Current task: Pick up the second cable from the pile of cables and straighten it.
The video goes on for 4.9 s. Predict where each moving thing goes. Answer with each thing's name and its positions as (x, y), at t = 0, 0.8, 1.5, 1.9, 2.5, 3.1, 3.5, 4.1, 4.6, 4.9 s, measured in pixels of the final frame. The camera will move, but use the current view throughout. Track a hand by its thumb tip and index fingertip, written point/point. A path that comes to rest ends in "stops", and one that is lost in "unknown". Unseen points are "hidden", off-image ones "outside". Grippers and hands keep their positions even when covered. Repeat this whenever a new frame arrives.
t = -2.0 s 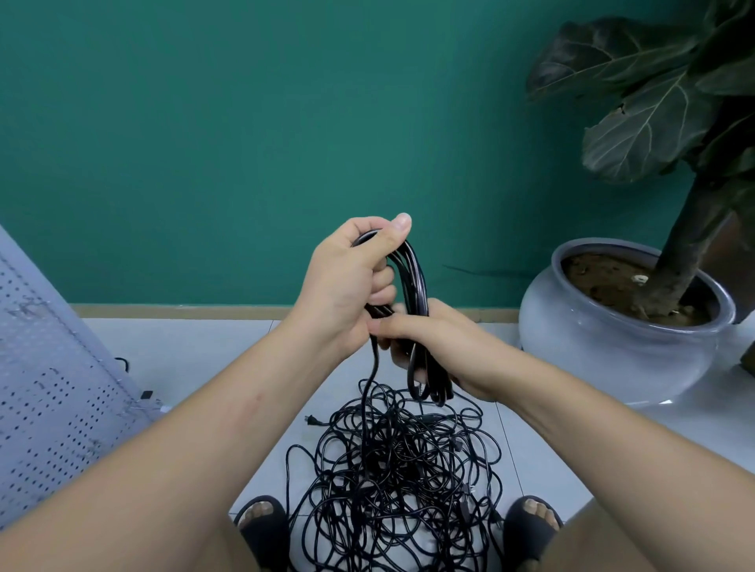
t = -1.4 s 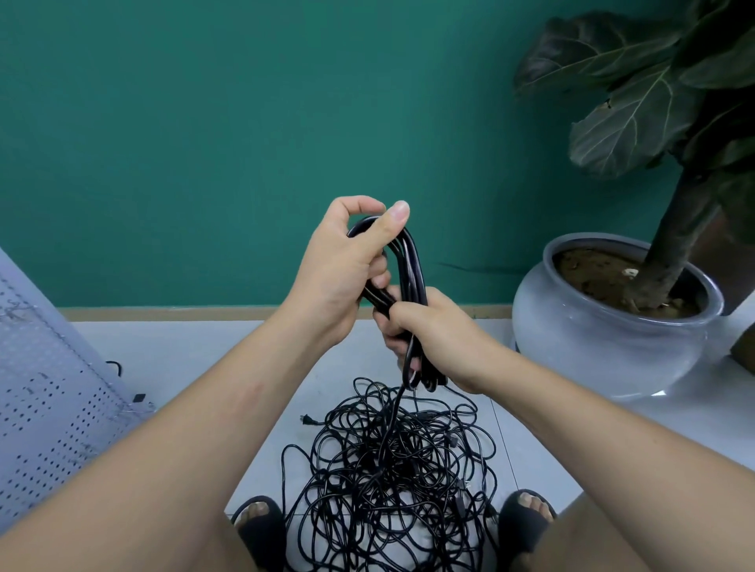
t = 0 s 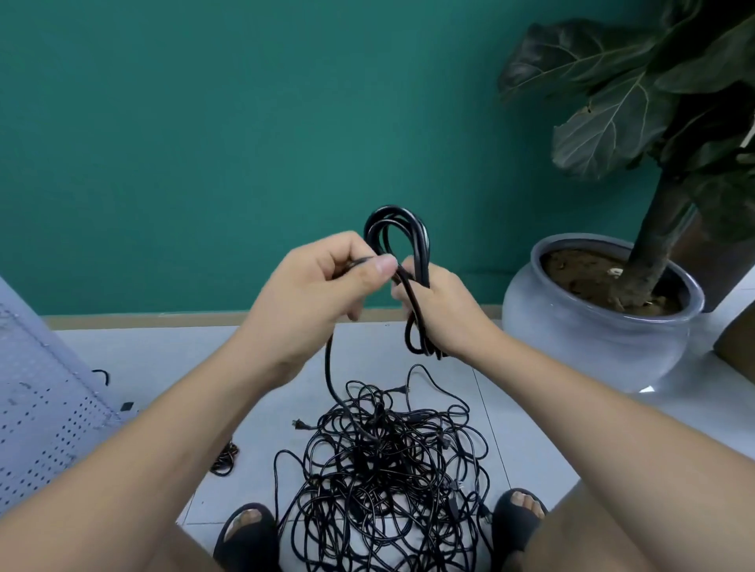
black power cable: (421, 274) (388, 306) (391, 316) (385, 314) (412, 286) (481, 238) (483, 238) (413, 287) (402, 312) (397, 325)
left hand: (393, 265)/(374, 290) (377, 243)/(332, 252) (370, 225)/(349, 251) (367, 235)/(329, 249) (352, 205)/(381, 238) (436, 396)/(447, 406) (432, 396)/(413, 421) (397, 286)/(357, 298) (394, 279)/(344, 280) (365, 258)/(346, 252)
right hand: (394, 281)/(413, 296) (368, 327)/(384, 328) (350, 345)/(375, 346) (369, 367)/(352, 350) (383, 314)/(395, 314) (453, 252)/(463, 260) (468, 244)/(476, 251) (381, 271)/(387, 303) (373, 337)/(380, 322) (383, 350)/(389, 342)

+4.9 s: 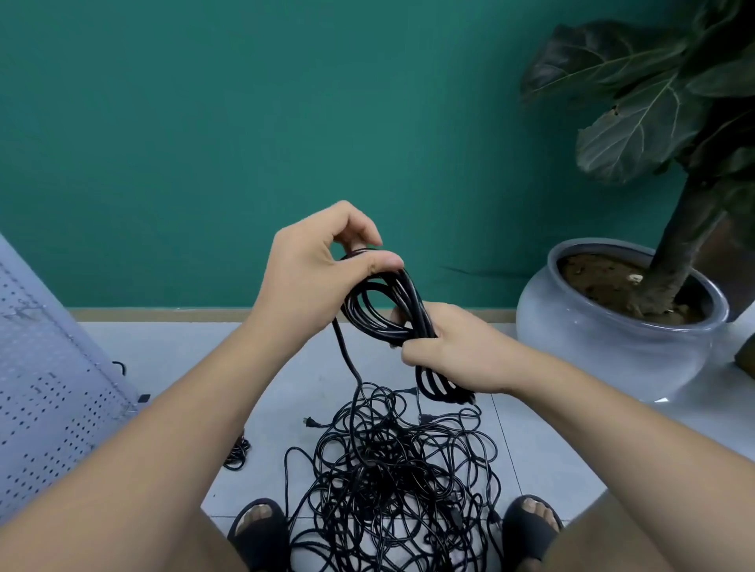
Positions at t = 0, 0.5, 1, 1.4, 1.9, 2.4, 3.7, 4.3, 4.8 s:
black power cable: (421, 326) (436, 293) (428, 301) (427, 312) (414, 325) (440, 290) (431, 302) (413, 315) (419, 314)
left hand: (391, 258)/(372, 252) (355, 209)/(407, 250) (395, 241)/(399, 218) (410, 254)/(424, 232) (409, 227)/(392, 233) (372, 222)/(405, 252) (409, 270)/(396, 273) (404, 255)/(368, 258) (389, 221)/(388, 241)
right hand: (405, 350)/(412, 343) (407, 312)/(410, 306) (400, 314)/(388, 293) (403, 338)/(383, 329) (366, 352)/(372, 346) (409, 319)/(425, 313) (426, 261)/(403, 283) (383, 324)/(390, 328) (389, 321)/(387, 313)

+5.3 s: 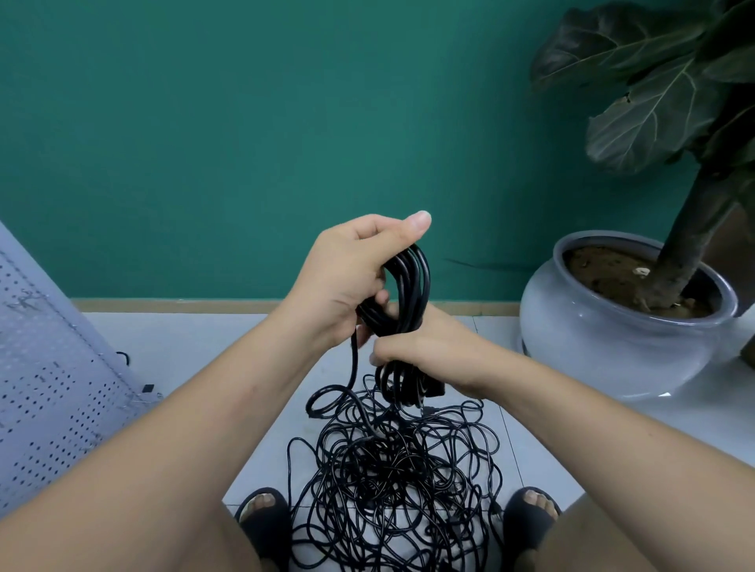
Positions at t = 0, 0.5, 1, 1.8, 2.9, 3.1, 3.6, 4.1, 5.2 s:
black power cable: (408, 321) (413, 312) (487, 262) (475, 257) (500, 237) (488, 242) (453, 279) (446, 293) (429, 321)
left hand: (423, 217)/(411, 246) (417, 206)/(391, 237) (428, 325)/(423, 332) (394, 302)/(391, 297) (433, 337)/(436, 349) (459, 347)/(432, 363) (435, 281)/(432, 288) (427, 272)/(395, 271) (384, 209)/(396, 253)
right hand: (377, 357)/(375, 348) (390, 355)/(372, 340) (457, 299)/(436, 274) (437, 299)/(418, 269) (476, 266)/(481, 256) (474, 260)/(485, 252) (408, 261)/(428, 286) (395, 331)/(403, 303) (410, 344)/(422, 329)

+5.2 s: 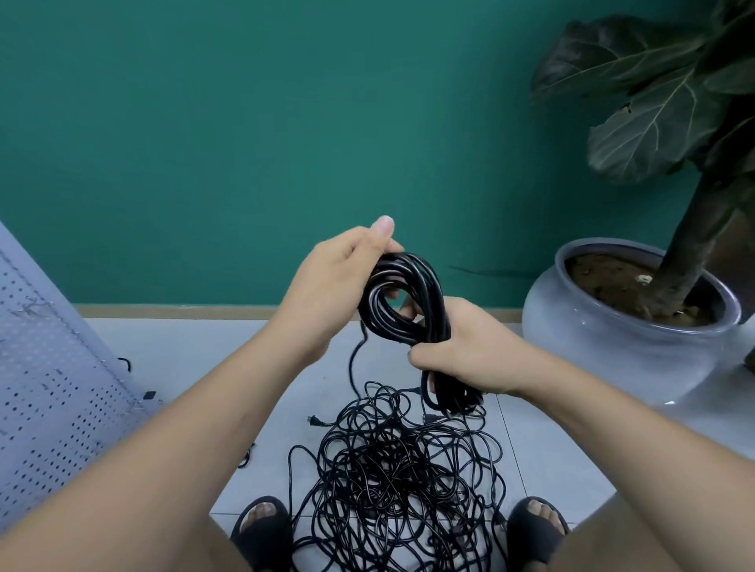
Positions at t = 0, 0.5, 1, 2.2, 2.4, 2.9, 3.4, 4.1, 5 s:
black power cable: (434, 330) (432, 308) (442, 298) (450, 307) (436, 309) (420, 344) (435, 317) (433, 312) (494, 251)
left hand: (389, 220)/(400, 262) (415, 233)/(409, 220) (404, 217)/(412, 229) (429, 290)/(401, 288) (425, 271)/(393, 272) (411, 288)/(386, 268) (393, 222)/(408, 250) (423, 230)/(407, 238) (446, 382)/(462, 367)
right hand: (415, 353)/(427, 338) (400, 341)/(411, 329) (414, 337)/(421, 336) (407, 290)/(407, 299) (436, 257)/(402, 311) (410, 370)/(417, 355) (410, 334)/(412, 319) (401, 365)/(379, 357) (456, 274)/(481, 283)

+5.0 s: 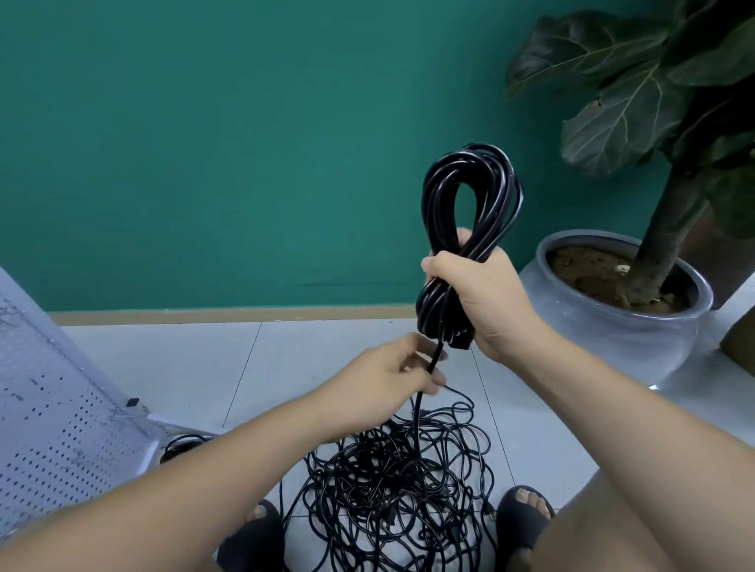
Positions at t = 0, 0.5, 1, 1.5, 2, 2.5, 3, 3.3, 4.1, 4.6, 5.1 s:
black power cable: (467, 245) (448, 270) (422, 286) (392, 377) (436, 303) (424, 314) (357, 348) (389, 320) (404, 320) (404, 316) (398, 306)
left hand: (425, 376)/(441, 361) (416, 294)/(402, 314) (364, 224)/(351, 242) (388, 295)/(374, 301) (408, 332)/(410, 347) (415, 335)/(397, 350) (392, 297)/(368, 258) (381, 298)/(363, 288) (378, 284)/(371, 268) (379, 260)/(370, 267) (380, 263)/(364, 269)
right hand: (430, 269)/(455, 277) (427, 289)/(430, 274) (368, 293)/(381, 281) (400, 408)/(414, 391) (422, 339)/(445, 332) (431, 341)/(432, 305) (356, 329)/(392, 347) (392, 274)/(400, 317) (401, 281)/(395, 307) (403, 284)/(378, 303) (369, 307)/(374, 314)

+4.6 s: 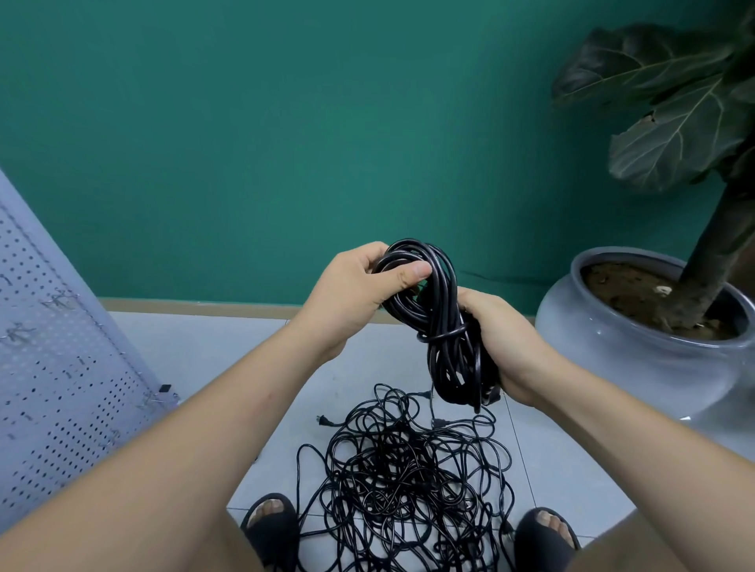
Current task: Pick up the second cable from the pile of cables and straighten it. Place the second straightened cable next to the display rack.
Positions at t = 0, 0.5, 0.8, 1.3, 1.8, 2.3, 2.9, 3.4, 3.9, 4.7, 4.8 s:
black power cable: (444, 324) (439, 314) (447, 301) (448, 305) (450, 297) (461, 282) (406, 277) (258, 312) (185, 430) (203, 476) (207, 481)
left hand: (423, 267)/(411, 273) (423, 271)/(404, 275) (414, 263)/(392, 276) (427, 292)/(418, 299) (427, 286)/(411, 288) (435, 291)/(407, 306) (374, 296)/(352, 306) (245, 342)/(259, 315) (170, 414)/(171, 415) (182, 475)/(184, 472) (187, 480)/(186, 482)
right hand: (445, 292)/(417, 310) (411, 313)/(414, 321) (426, 304)/(435, 313) (429, 307)/(448, 321) (430, 294)/(443, 300) (455, 256)/(461, 279) (378, 291)/(409, 287) (259, 330)/(267, 296) (200, 443)/(204, 394) (220, 484)/(228, 454) (220, 485)/(230, 459)

